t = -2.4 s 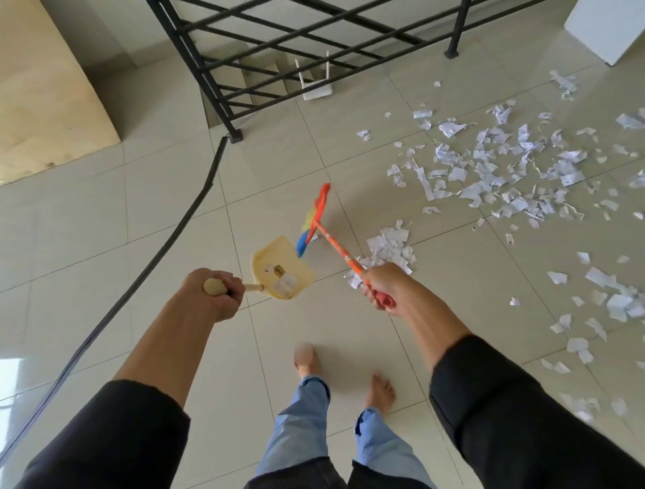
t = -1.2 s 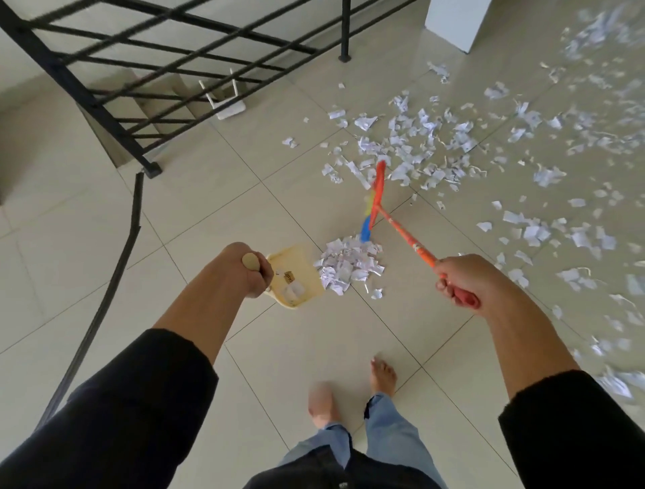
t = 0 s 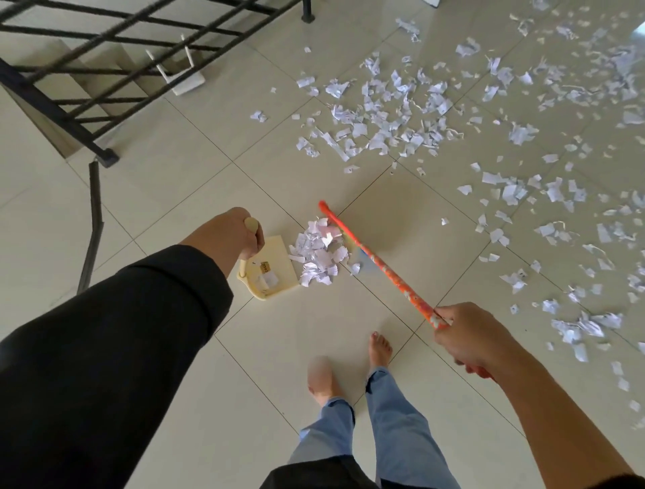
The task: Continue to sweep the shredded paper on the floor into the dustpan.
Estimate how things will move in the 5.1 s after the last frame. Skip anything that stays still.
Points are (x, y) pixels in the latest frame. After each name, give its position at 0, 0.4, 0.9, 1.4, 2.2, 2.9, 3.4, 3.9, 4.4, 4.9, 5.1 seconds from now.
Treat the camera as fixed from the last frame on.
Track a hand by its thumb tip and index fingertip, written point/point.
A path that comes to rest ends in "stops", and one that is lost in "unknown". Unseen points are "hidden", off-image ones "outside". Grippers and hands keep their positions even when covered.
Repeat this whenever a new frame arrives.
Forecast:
orange broom with multicolored bristles: (381, 264) (352, 247) (365, 277) (321, 267) (301, 245) (387, 301) (347, 333) (328, 346) (317, 358) (330, 360) (318, 389)
cream long-handled dustpan: (267, 268) (261, 267) (262, 263) (260, 264) (235, 300) hidden hidden hidden hidden hidden (261, 385)
pile of shredded white paper: (321, 252) (315, 253) (313, 259) (277, 271) (252, 302) (273, 337) (290, 367) (276, 370) (275, 374) (276, 399) (277, 410)
left hand: (251, 212)/(248, 218) (248, 223)/(247, 225) (268, 256)/(264, 236) (267, 240)/(246, 226) (167, 283)/(172, 280) unknown
right hand: (443, 328)/(432, 325) (404, 288)/(400, 285) (395, 328)/(393, 334) (387, 332)/(378, 327) (376, 294)/(359, 291) (462, 341)/(445, 341) (446, 369)/(414, 354) (423, 388)/(403, 380) (400, 396)/(389, 397) (403, 396)/(396, 396) (408, 410)/(385, 396)

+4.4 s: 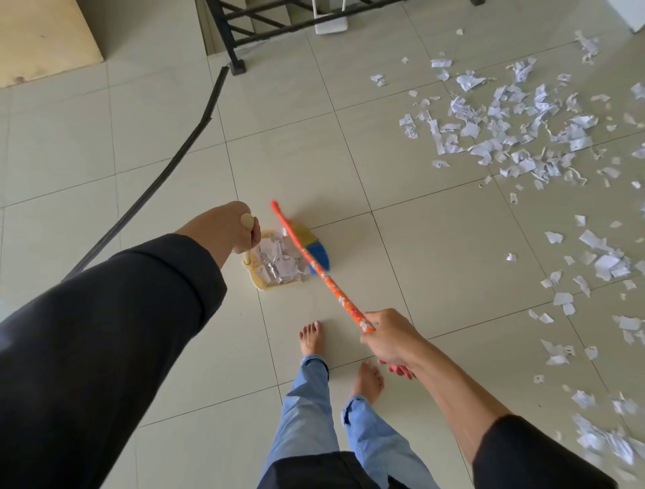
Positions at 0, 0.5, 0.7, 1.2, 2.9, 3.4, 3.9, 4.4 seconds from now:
orange broom with multicolored bristles: (319, 268) (328, 272) (306, 289) (308, 285) (246, 396) (278, 346) (281, 366) (283, 385)
cream long-handled dustpan: hidden hidden (264, 274) (233, 320) (211, 393) (220, 412) hidden hidden
pile of shredded white paper: (279, 261) (270, 278) (266, 286) (231, 330) (206, 405) (219, 432) hidden hidden
right hand: (372, 335)/(362, 335) (375, 336)/(368, 334) (372, 347)/(359, 331) (386, 341)/(366, 333) (345, 456)/(324, 416) (365, 379)/(352, 375) (379, 409)/(362, 409) (379, 417)/(352, 409)

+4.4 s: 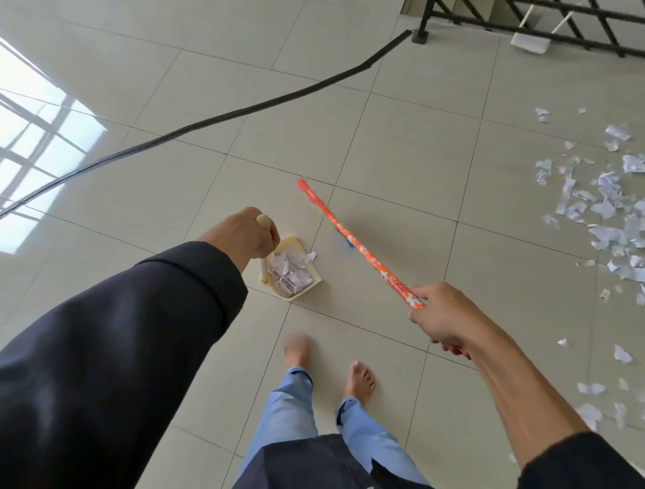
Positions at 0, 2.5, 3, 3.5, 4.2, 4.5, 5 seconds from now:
orange broom with multicolored bristles: (361, 248) (354, 276) (335, 294) (328, 287) (332, 289) (322, 301) (307, 324)
cream long-handled dustpan: hidden hidden (289, 290) (281, 307) (281, 316) (281, 315) (273, 332)
pile of shredded white paper: hidden hidden (289, 273) (286, 280) (287, 291) stops
right hand: (423, 313)/(401, 299) (437, 316)/(420, 309) (400, 341)/(388, 338) (404, 339)/(387, 327) (411, 342)/(386, 325) (391, 349)/(376, 345) (382, 373)/(365, 360)

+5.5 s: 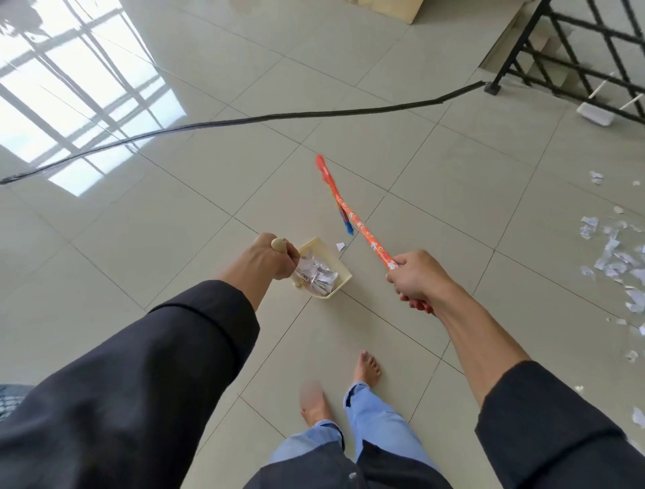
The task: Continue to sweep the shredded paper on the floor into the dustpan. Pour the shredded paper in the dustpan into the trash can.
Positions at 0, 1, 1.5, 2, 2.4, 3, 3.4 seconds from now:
orange broom with multicolored bristles: (361, 226) outside outside outside outside outside (59, 286)
cream long-handled dustpan: (319, 269) outside outside outside outside outside outside
pile of shredded white paper: (316, 274) (67, 296) outside outside outside stops
left hand: (284, 244)/(283, 243) outside outside outside outside outside outside
right hand: (401, 277)/(389, 278) (65, 333)/(58, 335) outside outside outside outside (152, 339)/(150, 344)

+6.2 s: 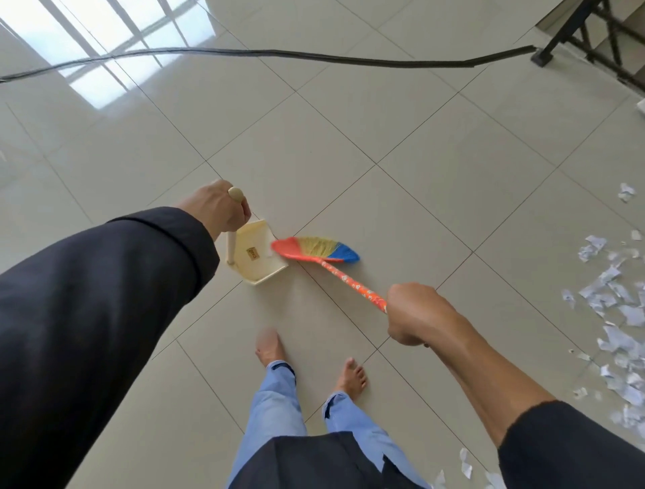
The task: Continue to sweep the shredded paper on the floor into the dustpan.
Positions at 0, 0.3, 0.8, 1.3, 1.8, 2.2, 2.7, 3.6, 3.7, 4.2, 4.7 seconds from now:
orange broom with multicolored bristles: (333, 267) (333, 259) (351, 243) (511, 436) outside outside outside outside outside outside outside
cream long-handled dustpan: (255, 253) (253, 259) (324, 286) (451, 334) outside outside outside outside outside outside outside
left hand: (221, 214)/(235, 222) (216, 204)/(221, 203) unknown
right hand: (408, 318)/(399, 313) (418, 310)/(405, 311) (378, 322)/(375, 320) outside outside outside outside outside outside outside outside

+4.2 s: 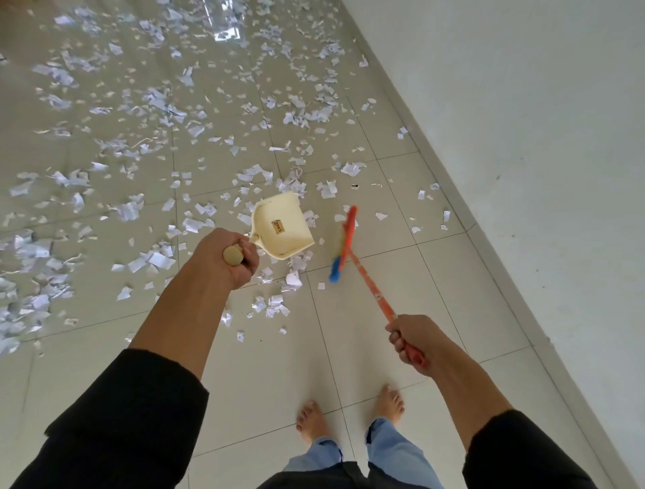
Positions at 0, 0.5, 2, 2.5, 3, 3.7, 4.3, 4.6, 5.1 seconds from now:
orange broom with multicolored bristles: (361, 269) (318, 265) (335, 226) (347, 200) (335, 188) (336, 178) (348, 175) (373, 194) (377, 220)
cream long-handled dustpan: (279, 227) (216, 232) (235, 207) (268, 183) (256, 167) (255, 173) (281, 185) (303, 188) (308, 206)
pile of shredded white paper: (282, 287) (269, 275) (330, 211) (344, 207) (336, 206) (338, 219) (338, 219) (357, 222) (376, 218)
left hand: (248, 246)/(246, 240) (182, 259)/(179, 250) (215, 235)/(208, 227) (226, 202)/(221, 195) (225, 180)/(220, 170) (232, 185)/(233, 179) (256, 194)/(257, 189) (280, 196)/(280, 189) (295, 221)/(295, 212)
right hand: (390, 335)/(386, 333) (366, 322)/(360, 328) (373, 250)/(372, 255) (364, 222)/(361, 218) (356, 213)/(350, 209) (356, 210)/(354, 204) (364, 204)/(362, 198) (387, 211)/(378, 202) (418, 246)/(417, 248)

